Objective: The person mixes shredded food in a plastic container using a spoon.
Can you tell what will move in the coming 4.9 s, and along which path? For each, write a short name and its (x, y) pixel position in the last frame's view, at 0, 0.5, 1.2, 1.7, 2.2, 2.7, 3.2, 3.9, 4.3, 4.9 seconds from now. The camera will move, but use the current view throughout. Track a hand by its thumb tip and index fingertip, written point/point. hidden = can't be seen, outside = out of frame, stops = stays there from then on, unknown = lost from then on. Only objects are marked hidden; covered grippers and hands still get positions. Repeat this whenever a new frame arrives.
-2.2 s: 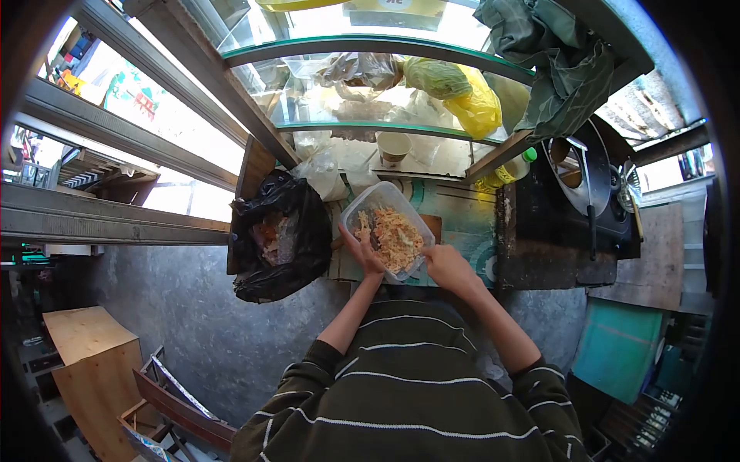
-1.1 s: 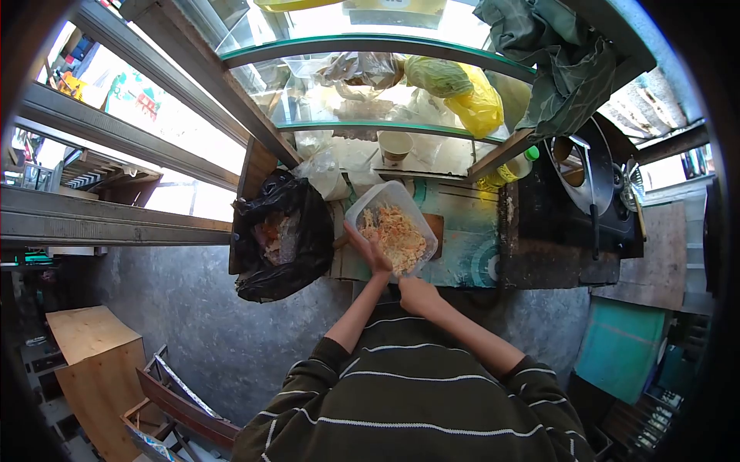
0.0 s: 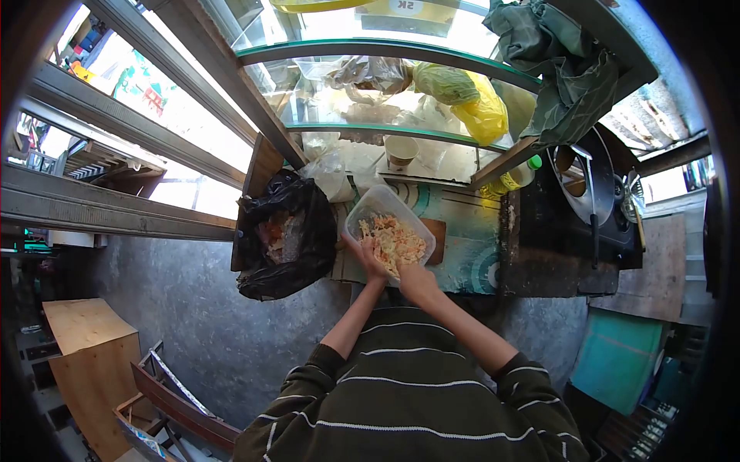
clear plastic container of shredded food: (390, 233) (390, 235) (395, 241) (395, 240) (395, 237) (396, 235) (370, 251) (360, 264) stops
metal spoon: (398, 261) (399, 248) (395, 281) (422, 271) (420, 270) (416, 248) (380, 243) (350, 256) stops
left hand: (367, 241)/(346, 228) (359, 236)/(362, 229) (368, 246)/(356, 231) (368, 240)/(353, 225) (366, 230)/(369, 220) (370, 234)/(354, 219) (337, 252)/(346, 247) (330, 270)/(337, 268) stops
right hand: (408, 275)/(402, 264) (412, 267)/(403, 255) (406, 286)/(399, 277) (428, 274)/(422, 263) (441, 270)/(431, 267) (433, 256)/(427, 250) (399, 214)/(402, 204) (379, 153)/(377, 159) (391, 150)/(384, 156) (406, 150)/(395, 155)

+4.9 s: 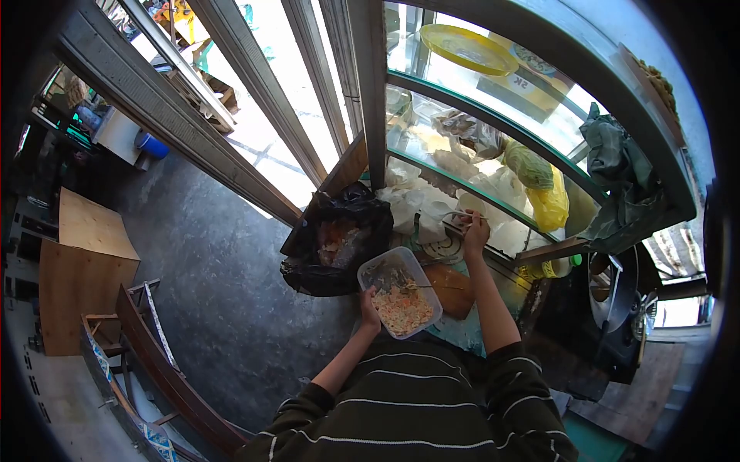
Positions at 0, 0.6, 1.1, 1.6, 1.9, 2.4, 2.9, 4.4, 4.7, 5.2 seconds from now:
clear plastic container of shredded food: (400, 292) (402, 278) (405, 276) (406, 275) (404, 278) (404, 282) (405, 281) (417, 260) stops
white plastic spoon: (451, 216) (470, 229) (448, 288) (465, 261) (444, 205) (423, 210) (431, 209) (443, 208) (454, 222) (455, 268)
left hand: (370, 288)/(375, 287) (372, 278)/(374, 275) (375, 273)/(377, 276) (376, 272)/(378, 273) (376, 277)/(375, 270) (375, 280)/(375, 274) (378, 279)/(375, 269) (393, 258)/(389, 248) stops
right hand: (476, 211)/(465, 211) (493, 233)/(482, 230) (479, 288)/(466, 287) (483, 272)/(475, 267) (453, 203)/(446, 201) (428, 202)/(425, 206) (437, 199)/(430, 208) (468, 202)/(457, 203) (482, 221)/(470, 220) (461, 279)/(457, 270)

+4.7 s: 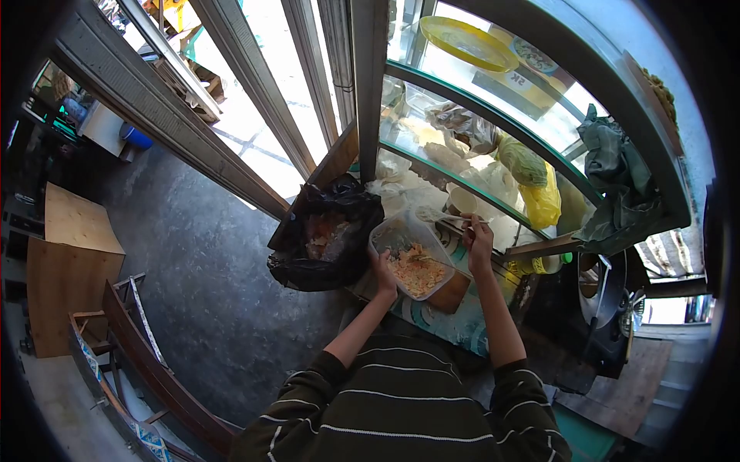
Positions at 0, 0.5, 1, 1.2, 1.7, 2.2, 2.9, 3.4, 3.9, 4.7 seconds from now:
clear plastic container of shredded food: (410, 254) (408, 258) (405, 262) (403, 262) (404, 262) (404, 260) (409, 255) (407, 258) (405, 270) (394, 273)
white plastic spoon: (446, 217) (447, 264) (419, 203) (421, 203) (422, 206) (431, 201) (445, 234) (452, 219) (420, 203) hidden
left hand: (385, 251)/(381, 240) (382, 254)/(379, 243) (380, 259)/(373, 245) (382, 258)/(376, 244) (378, 259)/(375, 247) (378, 257)/(375, 246) (382, 252)/(382, 242) (382, 255)/(379, 242) (379, 264)/(378, 255) (365, 270)/(366, 263)
right hand: (475, 217)/(462, 216) (453, 275)/(449, 266) (423, 199)/(421, 200) (426, 194)/(422, 202) (429, 196)/(422, 200) (447, 193)/(436, 196) (469, 235)/(458, 234) (468, 227)/(461, 222) (427, 200)/(422, 199) (449, 212)/(466, 198)

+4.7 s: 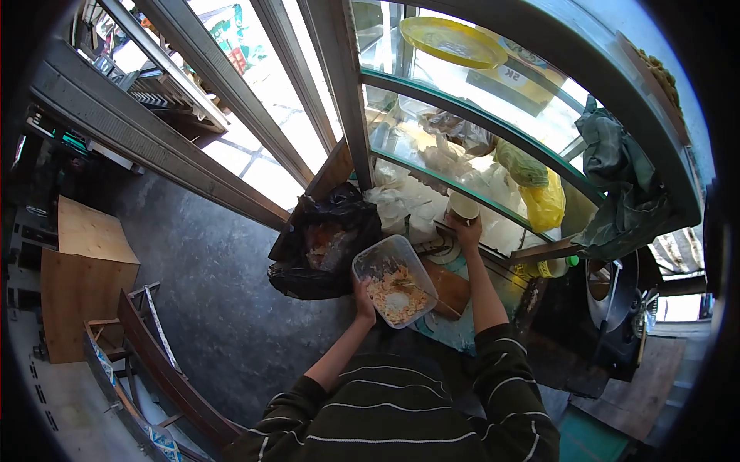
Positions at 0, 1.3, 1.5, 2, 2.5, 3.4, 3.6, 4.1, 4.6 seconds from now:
clear plastic container of shredded food: (394, 281) (436, 267) (437, 267) (436, 264) (433, 266) (414, 279) stops
metal spoon: (424, 295) (424, 295) (424, 295) (424, 295) (424, 295) (424, 295) (446, 290) (439, 296) (426, 305)
paper cup: (462, 210) (482, 281) (482, 284) (484, 285) (490, 261) (459, 206) stops
left hand: (365, 278)/(366, 271) (415, 261)/(400, 241) (415, 260)/(401, 240) (415, 256)/(401, 237) (408, 259)/(396, 240) (391, 280)/(370, 255) stops
right hand: (449, 217)/(467, 202) (477, 294)/(487, 266) (478, 297)/(487, 269) (480, 298)/(489, 271) (477, 271)/(491, 248) (462, 249)/(476, 238) (448, 301)/(457, 287) (456, 320)/(453, 300) (445, 328)/(440, 312)

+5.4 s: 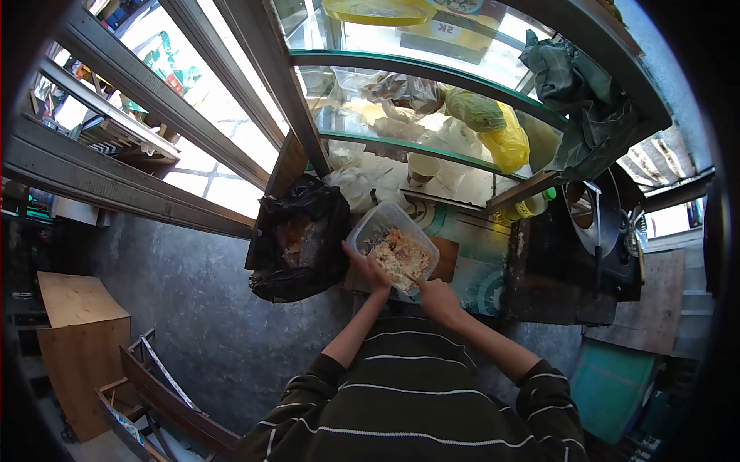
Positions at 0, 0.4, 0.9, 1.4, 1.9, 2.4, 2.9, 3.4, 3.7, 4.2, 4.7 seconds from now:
metal spoon: (409, 278) (418, 280) (439, 263) (435, 263) (427, 252) (426, 269) (430, 287) (421, 269) (425, 259) (421, 255) (416, 271)
left hand: (373, 253)/(344, 240) (375, 251)/(346, 236) (389, 248)/(358, 229) (377, 252)/(350, 234) (367, 252)/(346, 236) (377, 244)/(351, 228) (381, 245)/(353, 227) (372, 247)/(351, 231) (381, 246)/(358, 226) (372, 246)/(352, 229) (375, 247)/(354, 227)
right hand: (428, 292)/(421, 284) (431, 289)/(423, 273) (443, 271)/(444, 270) (443, 285)/(436, 274) (430, 277)/(429, 277) (440, 280)/(440, 280) (436, 288)/(431, 290) (438, 282)/(436, 282) (437, 275)/(439, 276) (431, 274)/(430, 273) (423, 280)/(424, 280)

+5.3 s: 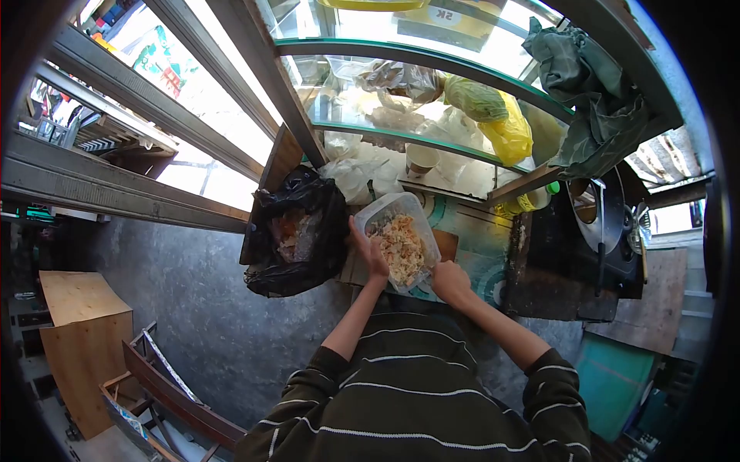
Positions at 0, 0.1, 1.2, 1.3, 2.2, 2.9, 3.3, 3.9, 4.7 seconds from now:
metal spoon: (424, 269) (423, 274) (405, 239) (401, 254) (416, 264) (422, 240) (426, 275) (434, 271) (431, 253)
right hand: (435, 276)/(437, 276) (430, 278)/(430, 276) (420, 262)/(424, 262) (412, 272)/(416, 272) (426, 285)/(428, 285) (434, 260)/(433, 252) (428, 289)/(428, 272) (446, 283)/(446, 283) (451, 278)/(445, 263)

